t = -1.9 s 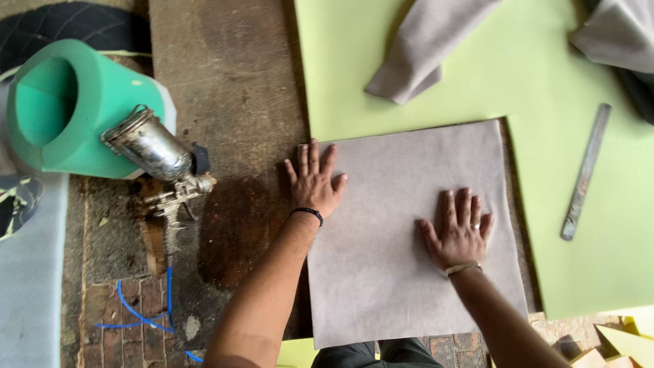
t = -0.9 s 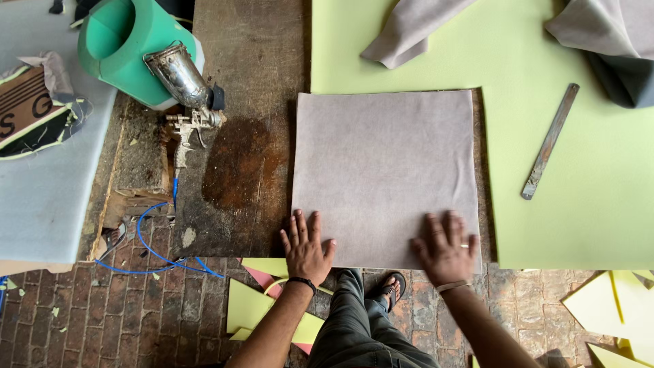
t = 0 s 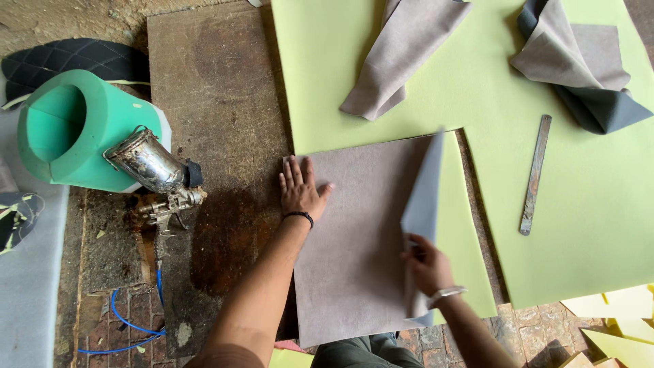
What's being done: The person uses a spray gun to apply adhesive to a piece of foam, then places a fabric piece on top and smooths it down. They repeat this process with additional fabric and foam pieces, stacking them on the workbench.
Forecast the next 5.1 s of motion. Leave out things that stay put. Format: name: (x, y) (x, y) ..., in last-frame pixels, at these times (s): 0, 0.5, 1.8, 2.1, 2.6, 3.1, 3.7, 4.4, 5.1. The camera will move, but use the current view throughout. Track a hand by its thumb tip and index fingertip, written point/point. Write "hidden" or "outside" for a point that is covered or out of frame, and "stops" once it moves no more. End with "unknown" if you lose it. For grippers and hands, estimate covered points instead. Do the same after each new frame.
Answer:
square mauve fabric with dark grey reverse: (363, 240) (355, 238) (378, 237) stops
metal spray gun with blue hose: (163, 186) (163, 186) (258, 194) (424, 204) (501, 196) (584, 172) (599, 310) (584, 261) (600, 279)
left hand: (335, 181)/(306, 154) (302, 246)/(292, 233) (276, 257)/(269, 244) (371, 305)/(358, 249) (400, 359)/(395, 353) (418, 349)/(414, 348) outside outside outside
right hand: (406, 254)/(409, 236) (366, 296)/(362, 272) (268, 270)/(295, 228) (380, 239)/(411, 213) (464, 223)/(468, 218) (538, 205)/(554, 186) (554, 337)/(566, 317) (532, 297)/(554, 267) (551, 312)/(573, 286)

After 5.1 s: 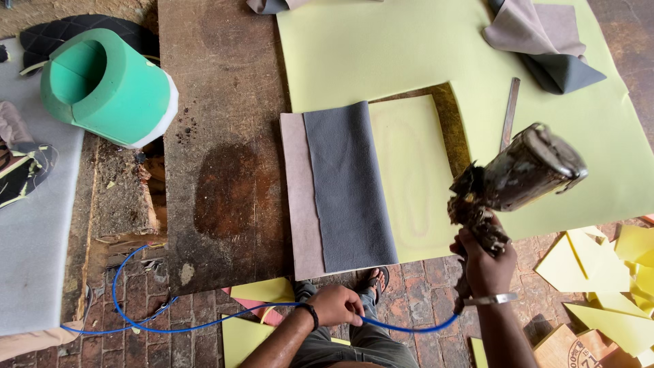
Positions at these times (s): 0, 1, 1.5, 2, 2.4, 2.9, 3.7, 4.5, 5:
square mauve fabric with dark grey reverse: (337, 190) (337, 190) (337, 190) (331, 190) (319, 182) (357, 200) (364, 190) stops
metal spray gun with blue hose: (499, 196) (163, 155) (159, 143) (136, 143) stops
left hand: (359, 326)/(359, 318) (172, 208)/(171, 212) (168, 179)/(166, 186) (177, 193)/(164, 184) (336, 227)/(326, 201) (451, 246)/(445, 218) (374, 153)/(361, 154) (343, 165)/(319, 145) (455, 233)/(434, 205)
right hand: (466, 232)/(486, 213) (175, 226)/(178, 197) (283, 235)/(288, 224) (332, 246)/(336, 225) (364, 240)/(366, 230) (468, 254)/(473, 253) (343, 238)/(336, 209) (381, 129)/(406, 102) (404, 200)/(397, 169)

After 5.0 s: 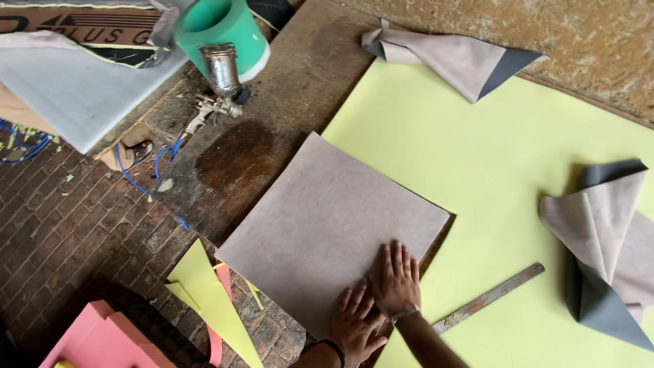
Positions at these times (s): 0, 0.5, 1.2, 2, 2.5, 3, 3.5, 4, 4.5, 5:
square mauve fabric with dark grey reverse: (332, 237) (332, 237) (332, 237) (332, 237) (338, 219) (367, 280) outside outside outside hidden
left hand: (388, 341)/(391, 301) (310, 266)/(290, 240) (334, 201)/(331, 171) (315, 255)/(307, 222) (279, 281)/(262, 260) (273, 259)/(278, 262) outside outside outside (356, 270)/(359, 269)
right hand: (375, 274)/(393, 245) (384, 234)/(420, 206) (397, 232)/(433, 205) (362, 286)/(388, 262) (351, 322)/(380, 309) outside/(405, 364) outside outside outside outside

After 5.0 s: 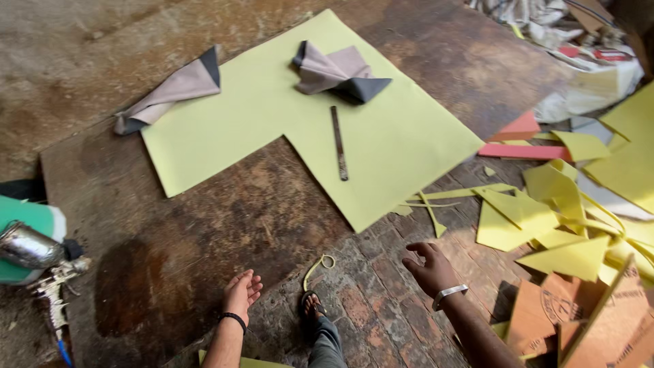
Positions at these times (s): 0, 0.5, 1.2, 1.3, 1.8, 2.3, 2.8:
large yellow foam sheet: (307, 118) (278, 110) (287, 152) (291, 158) (254, 155) (232, 168) (232, 168)
long crumpled mauve and grey fabric: (176, 90) (176, 90) (176, 90) (176, 90) (176, 90) (206, 183) (195, 172)
left hand: (248, 276)/(252, 274) (191, 209)/(175, 215) (190, 265)/(197, 274) (199, 279)/(207, 291) (190, 288)/(195, 294) (159, 245)/(153, 251) (85, 215)/(92, 218)
right hand: (406, 263)/(411, 251) (323, 200)/(346, 169) (367, 219)/(372, 212) (358, 217)/(364, 212) (262, 186)/(267, 181) (190, 167)/(207, 152) (183, 124)/(183, 120)

